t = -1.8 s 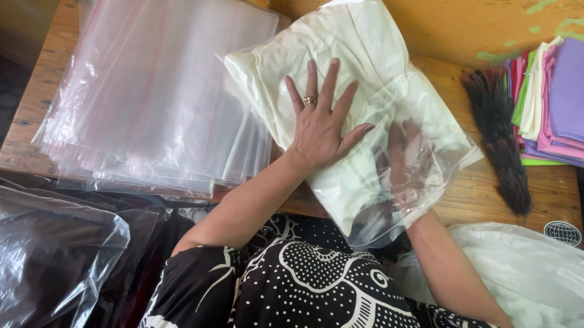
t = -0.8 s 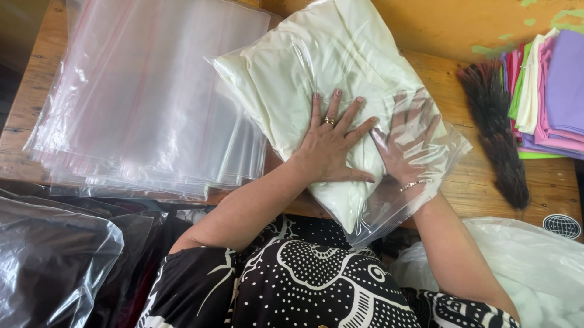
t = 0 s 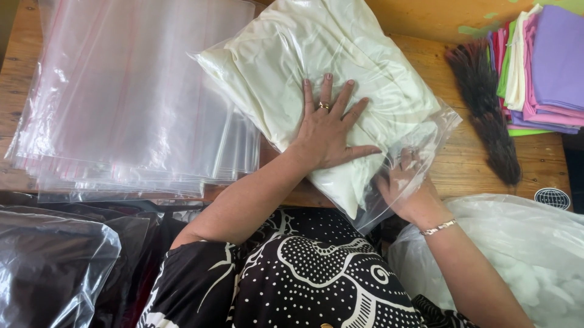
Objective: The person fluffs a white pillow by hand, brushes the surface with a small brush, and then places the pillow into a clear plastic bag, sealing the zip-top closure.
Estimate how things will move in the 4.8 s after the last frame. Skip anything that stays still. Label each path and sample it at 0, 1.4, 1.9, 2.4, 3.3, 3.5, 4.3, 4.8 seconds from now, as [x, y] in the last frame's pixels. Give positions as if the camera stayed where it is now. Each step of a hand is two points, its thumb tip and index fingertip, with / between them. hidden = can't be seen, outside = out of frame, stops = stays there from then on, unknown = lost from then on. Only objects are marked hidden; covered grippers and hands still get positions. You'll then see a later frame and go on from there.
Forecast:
white pillow: [319, 98] [309, 78] [259, 93] [241, 111] [246, 134] [249, 133] [257, 126] [253, 119]
clear plastic zip-top bag: [328, 107] [319, 83] [273, 97] [255, 113] [260, 137] [263, 136] [270, 127] [266, 121]
left hand: [380, 152]/[365, 100] [343, 135]/[338, 139] [323, 149]/[313, 155] [343, 130]/[341, 83] [349, 135]/[340, 86] [352, 131]/[342, 82] [352, 119]/[338, 78] [396, 73]/[392, 52]
right hand: [376, 181]/[387, 153] [390, 106]/[408, 90] [364, 79]/[382, 47] [365, 94]/[365, 100] [374, 81]/[375, 83] [374, 84]/[375, 86] [386, 57]/[387, 60] [381, 55]/[380, 52]

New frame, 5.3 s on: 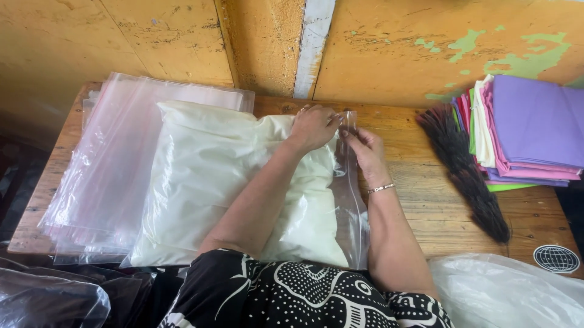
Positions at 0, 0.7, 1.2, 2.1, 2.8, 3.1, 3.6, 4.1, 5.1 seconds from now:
left hand: [340, 119]/[335, 122] [341, 125]/[343, 123] [345, 125]/[348, 122] [350, 126]/[350, 131] [347, 137]/[348, 132] [348, 141]/[349, 137] [347, 145]/[349, 140] [349, 146]/[349, 143] [349, 135]/[348, 133]
right hand: [339, 133]/[339, 127] [337, 139]/[334, 132] [344, 140]/[347, 145] [346, 136]/[350, 136] [354, 135]/[357, 134] [352, 134]/[354, 131] [352, 136]/[356, 129] [354, 133]/[355, 131] [345, 137]/[347, 136]

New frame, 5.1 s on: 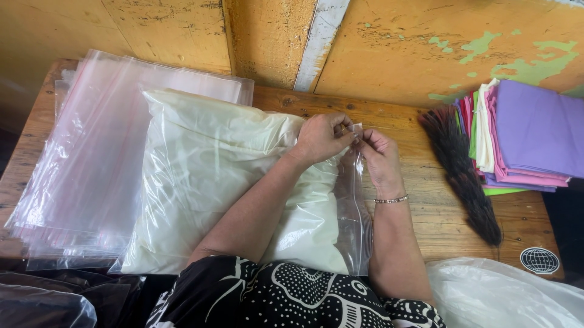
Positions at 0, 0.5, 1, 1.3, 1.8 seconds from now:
right hand: [348, 138]/[351, 138] [348, 141]/[349, 140] [346, 143]/[349, 143] [352, 141]/[357, 137] [353, 156]/[355, 147]

